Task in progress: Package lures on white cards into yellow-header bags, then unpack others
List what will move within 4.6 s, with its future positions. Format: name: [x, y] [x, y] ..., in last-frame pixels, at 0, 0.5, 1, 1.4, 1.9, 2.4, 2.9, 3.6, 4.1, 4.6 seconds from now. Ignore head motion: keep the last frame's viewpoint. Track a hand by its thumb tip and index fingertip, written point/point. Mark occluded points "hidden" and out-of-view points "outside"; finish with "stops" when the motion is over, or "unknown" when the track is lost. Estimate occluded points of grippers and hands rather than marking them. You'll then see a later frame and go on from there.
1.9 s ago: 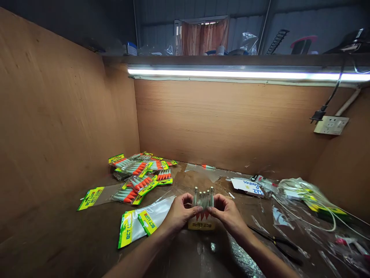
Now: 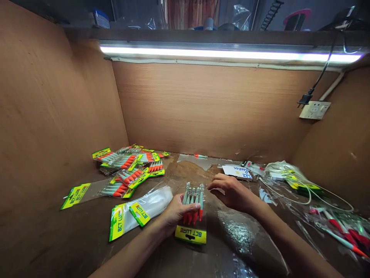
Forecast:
yellow-header bag of orange and white lures: [193, 215] [191, 214] [191, 211] [191, 209] [198, 207] [201, 204] [199, 203] [197, 204] [197, 206] [196, 211]
left hand: [202, 206]/[198, 204] [204, 208]/[197, 209] [203, 206]/[195, 205] [202, 204]/[194, 204] [203, 209]/[201, 200] [193, 188]/[192, 182] [202, 202]/[200, 187] [208, 202]/[204, 206] [205, 201]/[202, 205] [208, 210]/[204, 206]
right hand: [213, 190]/[209, 193] [212, 187]/[209, 189] [208, 192]/[202, 192] [210, 189]/[202, 183] [211, 189]/[207, 189] [212, 187]/[207, 190] [212, 188]/[205, 190] [213, 186]/[208, 188] [214, 188]/[210, 192] [211, 189]/[205, 189]

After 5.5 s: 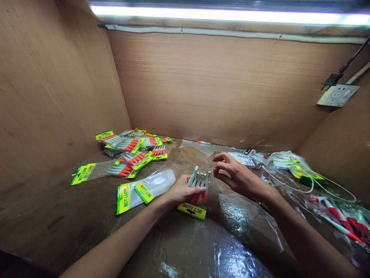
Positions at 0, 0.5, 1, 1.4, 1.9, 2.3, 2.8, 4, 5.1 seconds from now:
right hand: [217, 176]/[217, 178] [214, 182]/[214, 181] [213, 174]/[213, 173] [213, 177]/[215, 179] [211, 176]/[210, 176] [210, 176]/[208, 175] [209, 176]/[210, 179] [212, 181]/[208, 178] [208, 179]/[207, 180]

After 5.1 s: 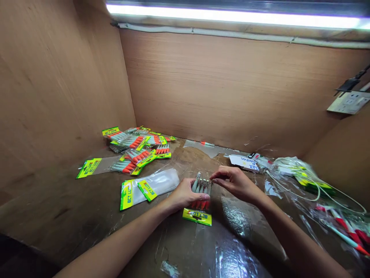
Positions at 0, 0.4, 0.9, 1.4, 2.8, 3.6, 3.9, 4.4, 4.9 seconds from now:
yellow-header bag of orange and white lures: [199, 199] [202, 198] [205, 196] [204, 193] [204, 194] [206, 201] [203, 202] [202, 198] [202, 191]
left hand: [211, 197]/[206, 191] [209, 193]/[208, 188] [209, 188]/[208, 187] [207, 184]/[205, 186] [207, 188]/[210, 183] [210, 190]/[213, 191] [208, 189]/[211, 190] [205, 188]/[210, 189] [202, 183]/[208, 178]
right hand: [213, 180]/[211, 181] [216, 176]/[216, 180] [214, 174]/[214, 177] [214, 173]/[211, 171] [210, 177]/[209, 178] [217, 176]/[214, 176] stops

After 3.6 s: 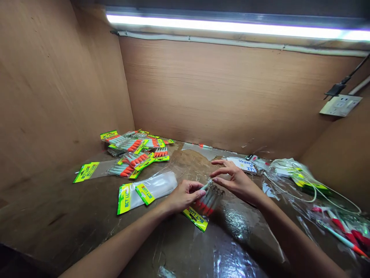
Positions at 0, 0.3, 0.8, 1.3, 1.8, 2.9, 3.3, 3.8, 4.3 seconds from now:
yellow-header bag of orange and white lures: [203, 204] [201, 205] [200, 201] [200, 194] [200, 194] [203, 217] [202, 219] [201, 212] [202, 208]
left hand: [208, 192]/[210, 194] [205, 191]/[209, 193] [203, 190]/[207, 192] [200, 186]/[206, 181] [201, 187]/[206, 182] [207, 201]/[202, 208] [203, 202]/[202, 207] [203, 198]/[205, 201] [204, 196]/[206, 196]
right hand: [214, 179]/[211, 178] [212, 182]/[210, 179] [208, 181]/[209, 179] [209, 177]/[210, 177] [210, 176]/[209, 178] [208, 181]/[207, 185] [206, 184]/[206, 187] [212, 180]/[214, 183] [212, 182]/[213, 181]

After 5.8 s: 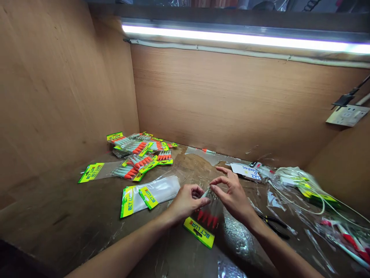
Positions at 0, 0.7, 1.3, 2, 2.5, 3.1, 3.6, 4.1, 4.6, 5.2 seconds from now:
yellow-header bag of orange and white lures: [205, 218] [202, 220] [204, 213] [209, 209] [211, 211] [211, 216] [206, 218] [204, 224] [204, 212] [205, 211]
left hand: [210, 201]/[205, 199] [207, 200]/[201, 202] [207, 203]/[203, 199] [210, 199]/[206, 196] [213, 204]/[209, 205] [215, 208]/[213, 204] [208, 185]/[210, 187] [210, 197]/[214, 204] [198, 176]/[202, 177] [204, 179]/[205, 178]
right hand: [213, 186]/[211, 186] [211, 192]/[214, 195] [213, 184]/[215, 184] [218, 176]/[213, 176] [214, 185]/[211, 180] [212, 188]/[211, 188] [217, 179]/[215, 167] [214, 187]/[213, 193] [250, 160]/[244, 165] [216, 185]/[214, 189]

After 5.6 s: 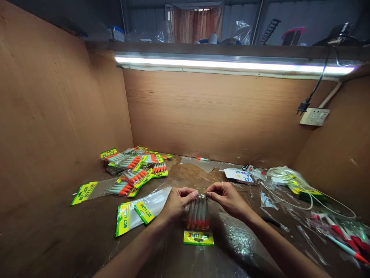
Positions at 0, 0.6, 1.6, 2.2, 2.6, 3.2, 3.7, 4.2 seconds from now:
yellow-header bag of orange and white lures: [199, 219] [200, 235] [203, 244] [203, 247] [202, 254] [147, 156] [113, 171] [113, 171]
left hand: [200, 193]/[201, 196] [200, 203]/[197, 210] [202, 227]/[203, 209] [199, 241]/[206, 218] [202, 228]/[205, 207] [149, 153]/[135, 145] [144, 222]/[148, 205] [125, 226]/[128, 210]
right hand: [207, 194]/[206, 197] [206, 203]/[207, 206] [209, 208]/[206, 210] [218, 233]/[206, 226] [238, 226]/[226, 219] [243, 216]/[234, 204] [239, 214]/[233, 204] [195, 225]/[181, 212]

